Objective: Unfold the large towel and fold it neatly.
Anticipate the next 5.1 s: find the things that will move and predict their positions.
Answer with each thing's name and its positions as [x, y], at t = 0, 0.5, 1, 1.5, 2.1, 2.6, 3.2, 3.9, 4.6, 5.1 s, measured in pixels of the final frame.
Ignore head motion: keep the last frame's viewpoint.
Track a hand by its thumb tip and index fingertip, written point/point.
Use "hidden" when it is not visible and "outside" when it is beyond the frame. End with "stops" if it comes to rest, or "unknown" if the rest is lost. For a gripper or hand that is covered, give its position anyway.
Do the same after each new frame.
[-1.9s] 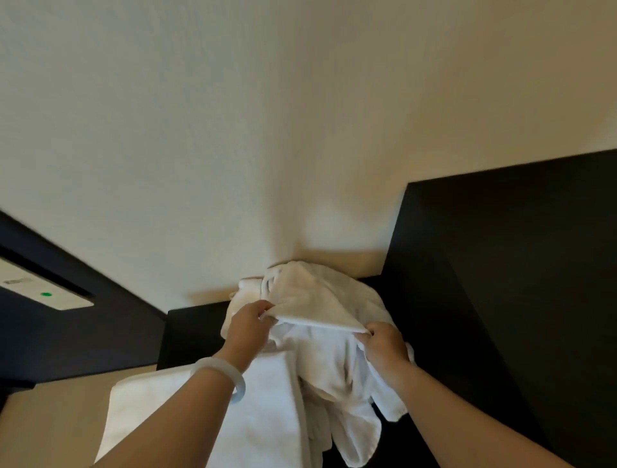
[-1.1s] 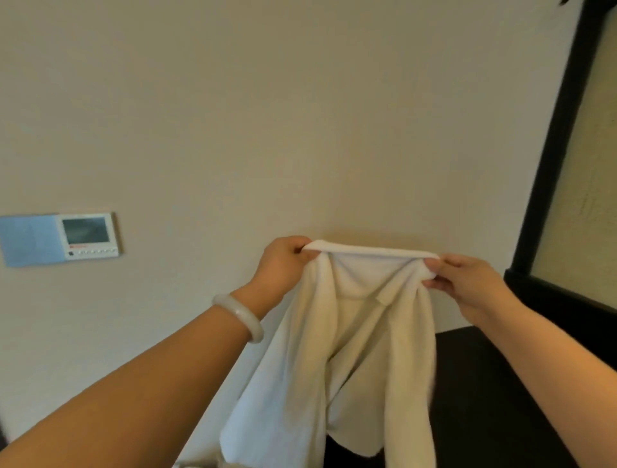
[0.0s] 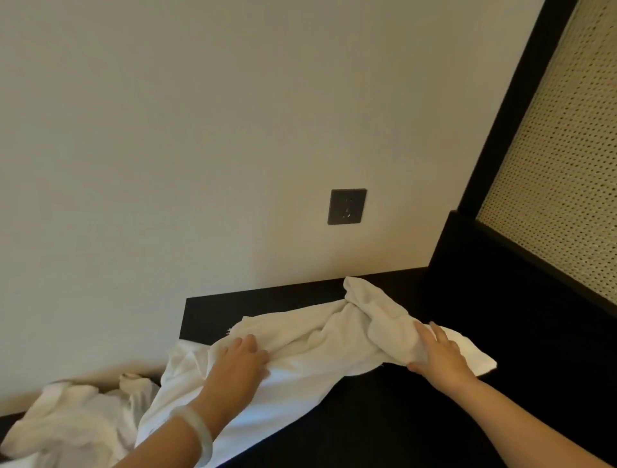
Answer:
large white towel: [304, 352] [369, 305] [348, 325] [311, 329] [336, 334] [339, 335] [319, 337] [377, 343] [439, 366] [453, 358]
left hand: [275, 363]/[276, 354] [340, 211]/[342, 226] [334, 289]/[329, 290] [356, 345]/[335, 345] [403, 306]/[397, 285] [329, 308]/[332, 313] [363, 332]/[380, 319] [469, 358]/[475, 357] [441, 291]/[447, 286] [481, 291]/[485, 297]
right hand: [406, 364]/[417, 322] [469, 217]/[462, 221] [416, 274]/[418, 276] [405, 326]/[403, 319] [402, 279]/[388, 283] [379, 313]/[376, 299] [377, 317]/[377, 312] [515, 394]/[523, 388] [550, 401]/[538, 393] [543, 396]/[539, 388]

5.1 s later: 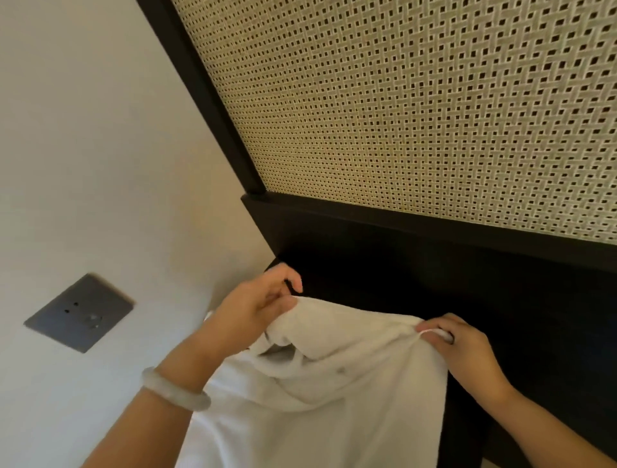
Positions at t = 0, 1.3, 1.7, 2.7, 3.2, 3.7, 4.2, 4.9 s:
large white towel: [323, 400] [324, 403] [308, 408] [21, 442] [85, 413] [78, 393] [87, 399] [110, 402]
left hand: [296, 303]/[302, 310] [262, 379]/[273, 372] [207, 343]/[205, 341] outside outside [31, 419]/[35, 376] outside outside
right hand: [423, 334]/[415, 333] [423, 333]/[416, 332] [400, 323]/[398, 325] [74, 206]/[80, 189] outside outside outside outside

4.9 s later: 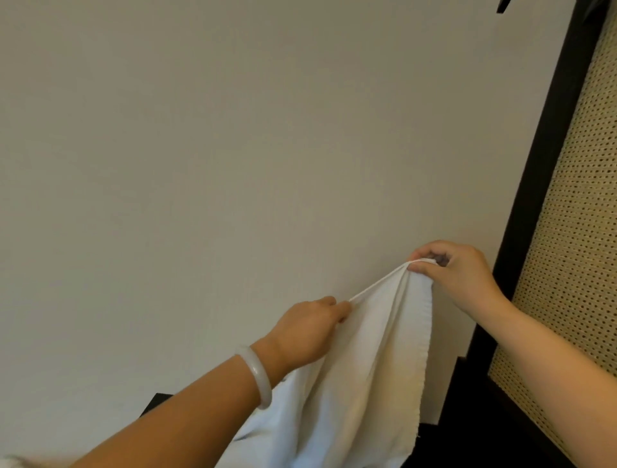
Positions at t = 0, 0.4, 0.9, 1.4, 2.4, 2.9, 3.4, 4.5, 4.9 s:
large white towel: [352, 396] [349, 405] [343, 414] [331, 339] [316, 305] [331, 211] [338, 212] outside outside
left hand: [335, 318]/[343, 315] [326, 416]/[345, 418] [329, 422]/[310, 419] [263, 261]/[258, 266] [235, 200]/[208, 193] [250, 64]/[219, 61] [242, 94]/[235, 98] [195, 450]/[189, 459] outside
right hand: [409, 263]/[408, 262] [408, 260]/[408, 259] [420, 263]/[419, 262] [449, 262]/[449, 261] [458, 236]/[467, 229] [522, 102]/[521, 105] [493, 142]/[499, 141] outside outside

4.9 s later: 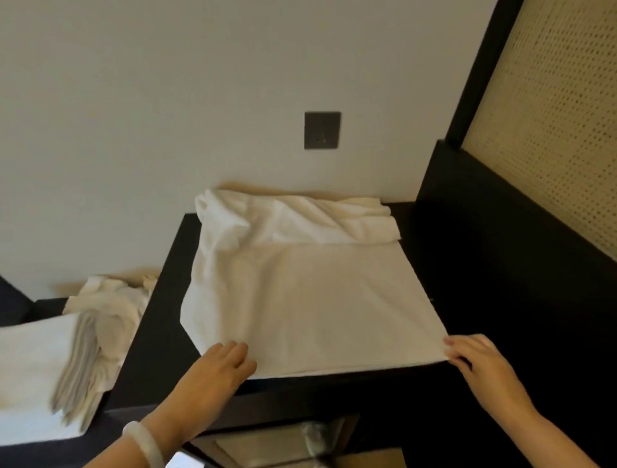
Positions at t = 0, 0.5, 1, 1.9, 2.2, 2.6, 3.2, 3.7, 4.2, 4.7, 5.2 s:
large white towel: [304, 285] [304, 289] [306, 289] [302, 286] [307, 290] [343, 290] [353, 284] [361, 284] [355, 284] [326, 293] [312, 293]
left hand: [220, 405]/[238, 392] [308, 366]/[312, 359] [289, 391]/[307, 383] [300, 379]/[306, 377] [276, 344]/[277, 314] [260, 330]/[260, 299] [262, 294]/[260, 292] [292, 264]/[286, 249] [263, 277]/[268, 266] [197, 380]/[169, 368] [160, 416]/[160, 404]
right hand: [451, 367]/[439, 360] [385, 371]/[377, 363] [418, 391]/[404, 376] [443, 366]/[434, 372] [327, 300]/[330, 276] [383, 308]/[384, 284] [346, 300]/[336, 292] [370, 289]/[362, 278] [364, 293]/[353, 284] [340, 313]/[342, 293] [331, 315]/[343, 287]

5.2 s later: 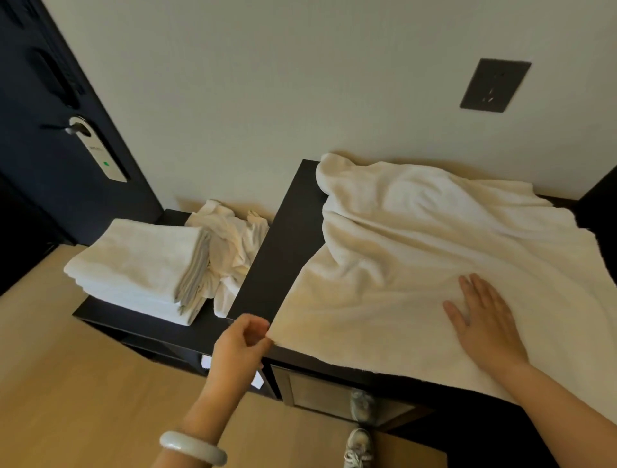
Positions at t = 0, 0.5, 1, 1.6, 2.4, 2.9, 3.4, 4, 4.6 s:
large white towel: [439, 275] [451, 277] [442, 281] [445, 282] [440, 278] [437, 285] [435, 283] [422, 284] [414, 293]
left hand: [271, 340]/[273, 329] [309, 306]/[314, 308] [282, 364]/[270, 334] [327, 242]/[315, 247] [288, 275]/[265, 289] [276, 293]/[263, 294] [334, 277]/[325, 249] [325, 288]/[314, 268] [323, 317]/[315, 297]
right hand: [447, 304]/[465, 278] [435, 307]/[458, 278] [435, 307]/[458, 279] [437, 306]/[458, 277] [429, 307]/[445, 277] [425, 306]/[445, 278] [522, 318]/[542, 299] [478, 314]/[491, 294] [433, 332]/[442, 329]

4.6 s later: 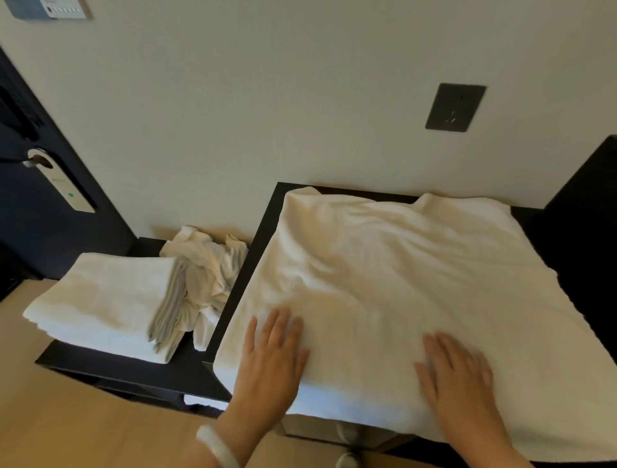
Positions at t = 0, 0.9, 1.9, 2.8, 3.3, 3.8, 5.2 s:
large white towel: [395, 318] [396, 266] [381, 242] [374, 239] [373, 227] [371, 225] [365, 233]
left hand: [304, 352]/[296, 329] [294, 261]/[285, 247] [305, 173]/[311, 186] [296, 161]/[299, 162] [311, 152]/[304, 142] [301, 156]/[307, 153] [286, 158]/[283, 159]
right hand: [417, 359]/[427, 352] [395, 262]/[396, 270] [375, 211]/[383, 206] [370, 189]/[376, 179] [375, 208]/[383, 203] [387, 182]/[395, 179] [400, 177]/[402, 172]

